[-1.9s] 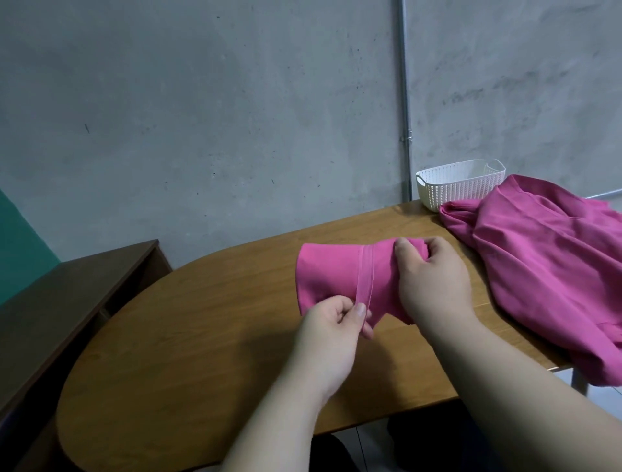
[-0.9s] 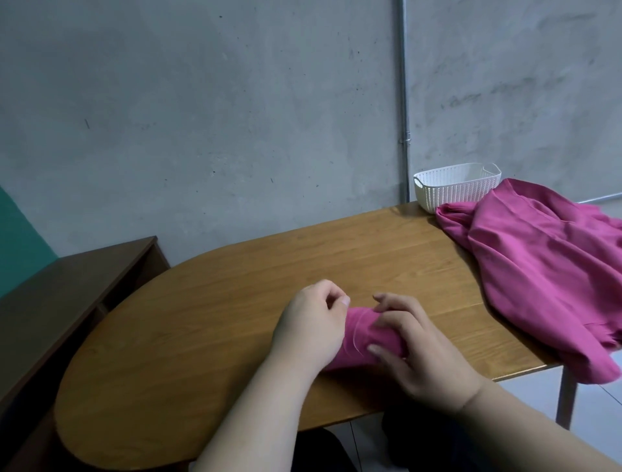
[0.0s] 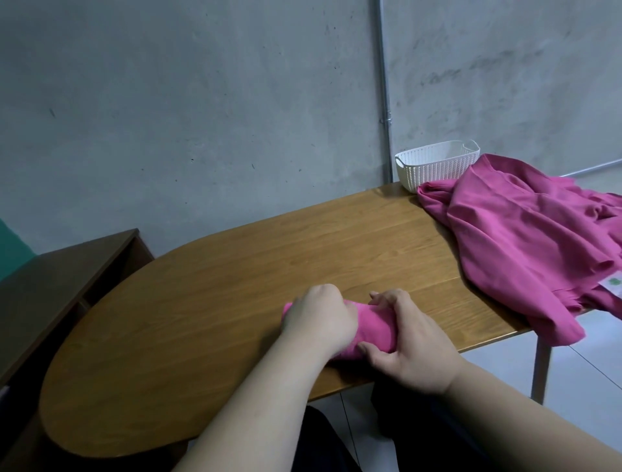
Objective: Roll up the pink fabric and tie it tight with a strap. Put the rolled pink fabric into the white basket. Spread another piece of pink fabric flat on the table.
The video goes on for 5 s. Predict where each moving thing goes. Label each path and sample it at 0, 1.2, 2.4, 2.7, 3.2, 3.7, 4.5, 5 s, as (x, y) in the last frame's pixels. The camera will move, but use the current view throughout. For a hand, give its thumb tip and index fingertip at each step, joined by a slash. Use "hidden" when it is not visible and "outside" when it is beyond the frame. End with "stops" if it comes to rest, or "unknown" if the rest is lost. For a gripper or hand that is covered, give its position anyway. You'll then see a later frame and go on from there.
rolled pink fabric with strap: (358, 329) (357, 263) (416, 152) (421, 153) stops
large pink fabric with white tag: (530, 238) (530, 238) (530, 238) (530, 238) (515, 265) (478, 266) (312, 350) (326, 353)
left hand: (339, 297)/(337, 307) (349, 286)/(325, 260) (390, 172)/(384, 156) (399, 178)/(399, 163) (448, 203)/(454, 194) (382, 161)/(391, 176) (258, 283)/(260, 280) (294, 270)/(275, 271)
right hand: (359, 351)/(376, 307) (383, 234)/(389, 226) (431, 155)/(427, 142) (449, 145)/(441, 146) (506, 213)/(515, 214) (391, 173)/(400, 186) (323, 275)/(292, 276) (284, 238)/(287, 241)

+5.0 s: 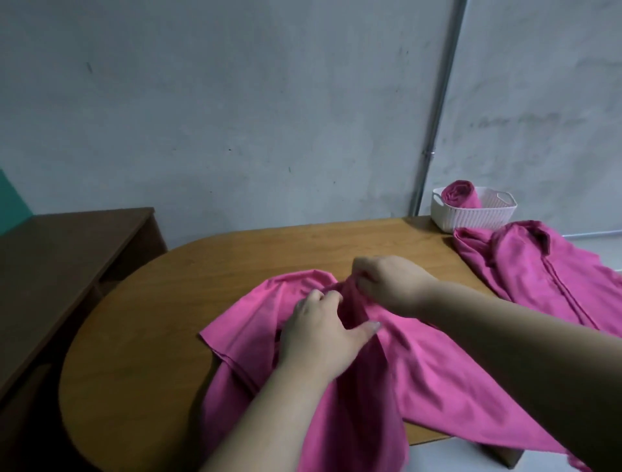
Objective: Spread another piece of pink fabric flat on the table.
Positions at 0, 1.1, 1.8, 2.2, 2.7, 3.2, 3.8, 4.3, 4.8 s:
large pink fabric with white tag: (355, 384) (407, 299) (389, 311) (371, 306) (323, 305) (323, 271) (330, 139) (353, 161) (360, 304)
left hand: (373, 320)/(345, 311) (385, 156)/(382, 178) (384, 98)/(413, 113) (253, 97)/(280, 104) (398, 96)/(375, 62) (242, 168)/(228, 159) outside outside/(281, 17) (342, 323)/(328, 331)
right hand: (358, 278)/(358, 281) (423, 124)/(441, 147) (419, 135)/(423, 127) (455, 300)/(475, 296) (376, 221)/(366, 160) (344, 132)/(365, 126) outside outside (456, 296)/(455, 296)

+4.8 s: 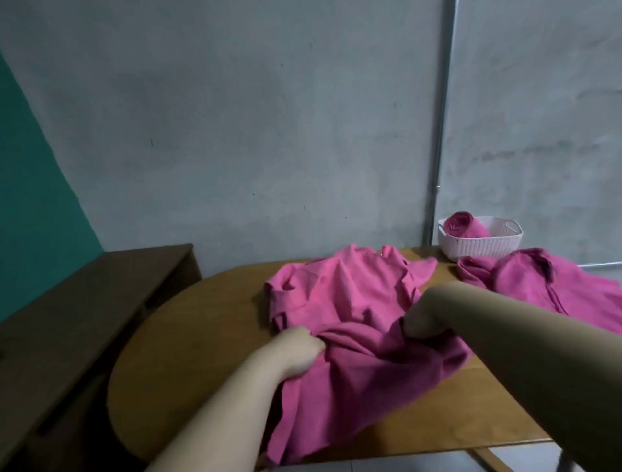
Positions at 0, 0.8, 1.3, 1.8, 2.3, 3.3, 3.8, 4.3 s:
large pink fabric with white tag: (360, 331) (330, 282) (327, 213) (353, 292) (354, 333) (318, 240) (320, 290) (316, 282)
left hand: (324, 341)/(316, 349) (302, 297)/(298, 290) (268, 204)/(275, 203) (317, 291)/(308, 304) (326, 387)/(323, 373) (274, 257)/(281, 253) (262, 328)/(271, 299) (234, 317)/(245, 301)
right hand: (410, 317)/(418, 318) (359, 293)/(367, 291) (378, 175)/(373, 181) (409, 248)/(422, 267) (402, 355)/(406, 358) (357, 236)/(351, 234) (369, 321)/(373, 319) (279, 309)/(290, 296)

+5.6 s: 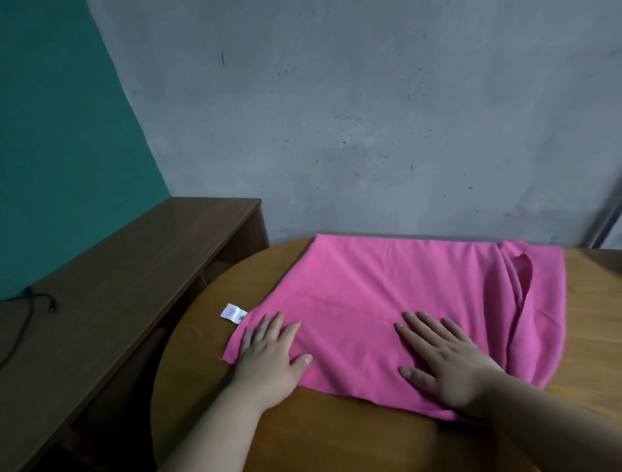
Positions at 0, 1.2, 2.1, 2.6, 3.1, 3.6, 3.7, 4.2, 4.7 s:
large pink fabric with white tag: (408, 316) (381, 307) (399, 301) (400, 307) (395, 309) (401, 323) (402, 328) (395, 321) (402, 297)
left hand: (308, 351)/(297, 314) (324, 254)/(308, 269) (309, 238)/(311, 238) (291, 241)/(288, 230) (283, 302)/(269, 280) (354, 336)/(336, 303) (351, 347)/(331, 311) (474, 303)/(469, 282) (496, 289)/(481, 264)
right hand: (408, 368)/(395, 318) (363, 266)/(366, 255) (364, 266)/(367, 256) (365, 264)/(367, 257) (362, 274)/(357, 266) (418, 332)/(410, 320) (450, 337)/(446, 320) (546, 315)/(531, 312) (524, 261)/(526, 262)

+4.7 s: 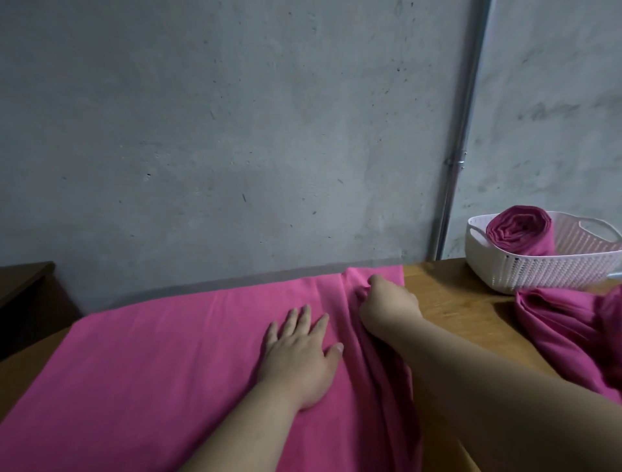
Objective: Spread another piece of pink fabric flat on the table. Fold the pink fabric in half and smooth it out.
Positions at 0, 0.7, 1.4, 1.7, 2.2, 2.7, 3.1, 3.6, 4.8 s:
large pink fabric with white tag: (228, 380) (317, 402) (303, 365) (317, 359) (296, 371) outside outside outside (275, 419)
left hand: (337, 339)/(323, 306) (338, 346)/(331, 316) (330, 331)/(326, 299) (325, 323)/(322, 294) (288, 429)/(290, 362) outside unknown
right hand: (365, 293)/(370, 293) (614, 439)/(603, 423) (382, 296)/(385, 272) (397, 284)/(408, 263) (451, 392)/(441, 361) outside unknown

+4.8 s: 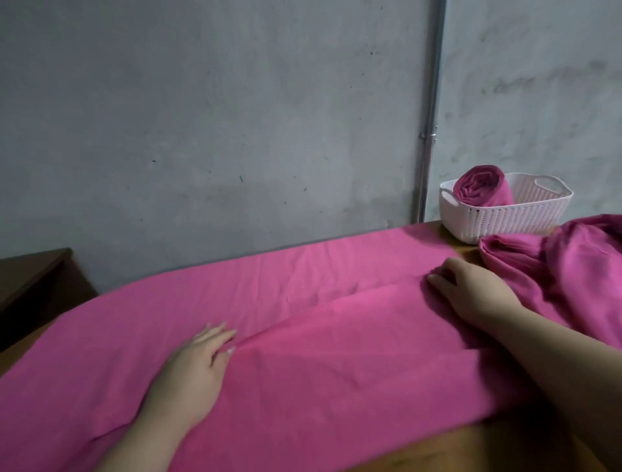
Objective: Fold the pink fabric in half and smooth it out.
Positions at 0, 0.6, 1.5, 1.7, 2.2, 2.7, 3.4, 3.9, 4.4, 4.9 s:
large pink fabric with white tag: (282, 350) outside (299, 342) (293, 348) outside (303, 425) (287, 359) outside (320, 404) (315, 371)
left hand: (229, 347)/(236, 328) outside (237, 317)/(239, 302) (231, 334)/(238, 319) outside (181, 351)/(191, 345) (225, 333)/(231, 319) outside (209, 307)/(213, 310) (239, 315)/(239, 318)
right hand: (429, 278)/(444, 284) (572, 459)/outside (439, 259)/(449, 268) (443, 275)/(453, 284) (553, 427)/(586, 458) (508, 274)/(512, 279) (440, 281)/(455, 293) (567, 429)/(592, 461) (472, 260)/(478, 267) (453, 271)/(459, 282)

